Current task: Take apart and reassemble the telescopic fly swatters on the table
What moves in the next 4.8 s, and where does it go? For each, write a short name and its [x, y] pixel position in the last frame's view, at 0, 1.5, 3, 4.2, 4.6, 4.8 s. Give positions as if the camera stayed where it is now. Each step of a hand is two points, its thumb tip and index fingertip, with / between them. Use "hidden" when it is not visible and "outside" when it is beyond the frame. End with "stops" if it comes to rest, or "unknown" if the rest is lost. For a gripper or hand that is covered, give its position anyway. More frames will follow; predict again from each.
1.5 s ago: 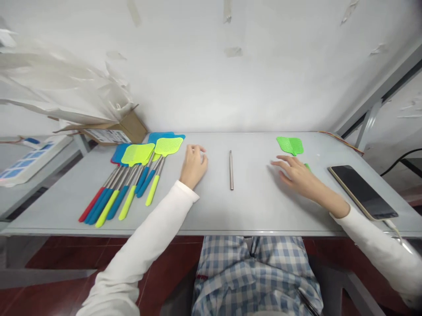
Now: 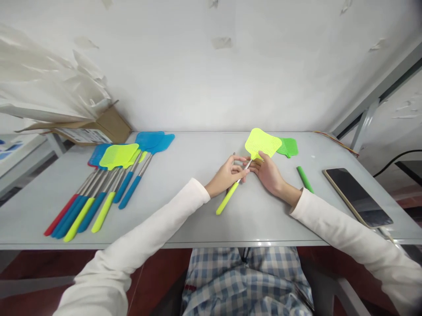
steel telescopic rod: [243, 171] [234, 173] [222, 162] [244, 182] [208, 236] [213, 190]
neon yellow swatter head: [262, 143] [257, 130] [231, 107] [283, 129] outside [311, 130]
neon yellow handle grip: [227, 198] [213, 208] [210, 212] [209, 228] [160, 309] [198, 262]
left hand: [251, 170]/[247, 163] [246, 157]/[241, 169] [225, 141]/[223, 151] [262, 168]/[249, 179] [244, 203]/[227, 218] [224, 163]/[217, 179]
right hand: [257, 150]/[249, 157] [250, 144]/[251, 145] [228, 119]/[232, 122] [265, 150]/[272, 133] [375, 108]/[390, 89] [308, 136]/[308, 133]

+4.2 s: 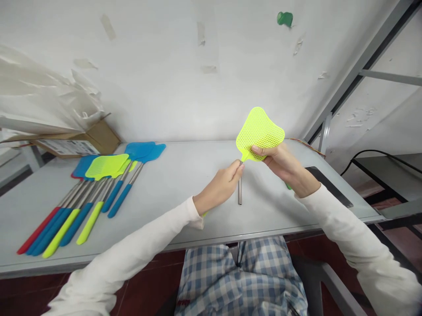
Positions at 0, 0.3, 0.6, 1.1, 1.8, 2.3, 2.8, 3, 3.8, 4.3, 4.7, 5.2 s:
steel telescopic rod: [240, 187] [240, 187] [240, 187] [240, 187] [240, 187] [240, 187] [242, 183] [243, 183] [263, 179] [261, 180] [262, 182] [265, 181]
steel telescopic rod: [231, 176] [204, 217] [206, 182] [205, 161] [175, 145] [221, 177] [235, 183] [238, 181] [257, 184] [259, 178] [256, 173] [247, 173]
neon yellow swatter head: [259, 133] [351, 109] [284, 135] [267, 151] [270, 150] stops
neon yellow handle grip: [204, 215] [166, 269] [195, 237] [216, 199] [230, 204] [280, 178] [283, 171] [284, 168] [289, 172] stops
left hand: [246, 166]/[236, 175] [232, 192]/[219, 208] [215, 162]/[209, 177] [208, 145]/[200, 158] [175, 132]/[168, 140] [229, 167]/[224, 157] [248, 181]/[244, 165] [250, 189]/[250, 176] [252, 172]/[258, 165] [151, 189]/[147, 181] [217, 184]/[221, 186] [237, 173]/[235, 170]
right hand: [247, 149]/[252, 137] [323, 118]/[328, 105] [283, 140]/[282, 138] [265, 143]/[275, 139] [234, 190]/[239, 211] [278, 183]/[285, 184] unknown

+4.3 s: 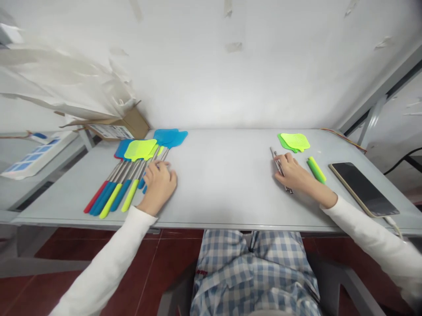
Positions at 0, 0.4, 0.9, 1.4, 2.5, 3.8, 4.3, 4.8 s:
steel telescopic rod: [285, 173] [285, 175] [289, 174] [289, 174] [289, 174] [285, 165] [253, 170] [228, 183]
steel telescopic rod: [280, 170] [276, 165] [267, 164] [260, 136] [258, 143] [282, 165] [250, 171] [226, 184]
left hand: [176, 173]/[172, 165] [236, 173]/[240, 175] [256, 164]/[254, 160] [255, 150]/[253, 153] [255, 150]/[258, 163] [237, 167]/[235, 173] [195, 168]/[195, 168] [230, 178]/[225, 174]
right hand: [278, 170]/[274, 160] [271, 149]/[275, 145] [255, 153]/[258, 152] [258, 109]/[259, 126] [264, 133]/[263, 139] [274, 158]/[274, 149] [258, 155]/[258, 154] [241, 184]/[232, 183]

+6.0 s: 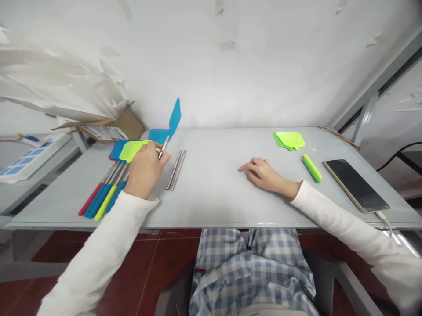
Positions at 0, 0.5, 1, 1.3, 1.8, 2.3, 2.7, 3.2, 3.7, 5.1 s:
blue swatter head: [175, 118] [240, 130] [243, 123] [246, 124] [267, 110] [251, 132] [251, 134] [257, 135] hidden [303, 138]
steel telescopic rod: [162, 150] [232, 170] [243, 151] [237, 154] [246, 152] [238, 164] [238, 166] [243, 168] [239, 185] [227, 161]
blue handle grip: hidden [225, 210] [243, 179] [229, 182] [224, 193] [223, 194] [224, 193] [228, 196] [211, 224] [231, 189]
left hand: [165, 153]/[163, 149] [238, 174]/[231, 168] [250, 150]/[245, 150] [243, 141]/[242, 153] [249, 150]/[245, 162] [246, 144]/[245, 158] [247, 143]/[250, 153] [254, 149]/[250, 160] [247, 157]/[243, 170] [226, 143]/[230, 148]
right hand: [249, 172]/[240, 171] [256, 142]/[247, 147] [246, 127]/[245, 132] [245, 132]/[247, 135] [263, 120]/[263, 123] [247, 144]/[248, 149] [255, 130]/[250, 136] [258, 137]/[261, 135] unknown

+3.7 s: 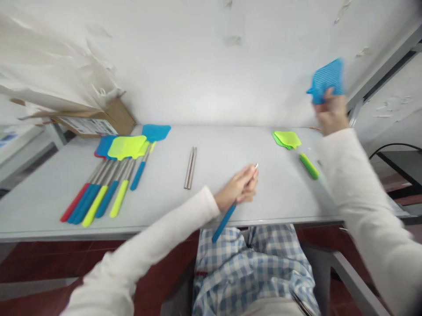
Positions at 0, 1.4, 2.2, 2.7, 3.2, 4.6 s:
blue swatter head: hidden [298, 139] [305, 144] stops
steel telescopic rod: [247, 183] [231, 157] [225, 145] [204, 131] [208, 162] [193, 168]
blue handle grip: [224, 223] [237, 188] [242, 158] [235, 178] [296, 163] [306, 167]
left hand: [255, 155]/[250, 169] [228, 142]/[234, 147] [212, 125]/[217, 143] [199, 114]/[194, 126] [211, 162]/[206, 144] [148, 161]/[146, 158]

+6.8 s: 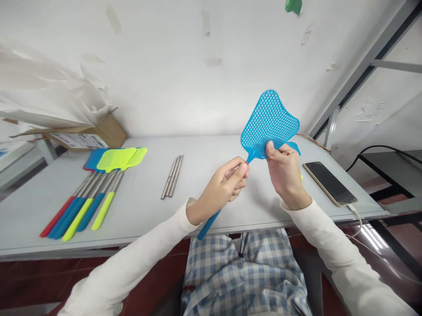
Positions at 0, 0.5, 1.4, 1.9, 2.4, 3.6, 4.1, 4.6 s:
blue swatter head: [269, 125] [251, 117] [254, 115] [299, 66] [290, 142] [289, 150] stops
steel telescopic rod: [234, 186] [229, 176] [227, 155] [250, 166] [219, 153] [200, 137] [192, 177] [182, 169]
blue handle grip: [208, 225] [209, 224] [221, 214] [226, 209] [220, 198] [222, 177] [275, 166] [286, 173]
left hand: [252, 164]/[243, 178] [243, 157]/[236, 171] [237, 149]/[235, 149] [267, 135]/[257, 151] [223, 117]/[215, 140] [183, 105]/[189, 121] [197, 173]/[199, 162] [181, 179]/[177, 167]
right hand: [266, 141]/[267, 151] [251, 127]/[254, 131] [249, 126]/[252, 123] [283, 68]/[277, 80] [292, 137]/[292, 138] [218, 174]/[221, 187] [275, 169]/[276, 168] [258, 174]/[258, 168]

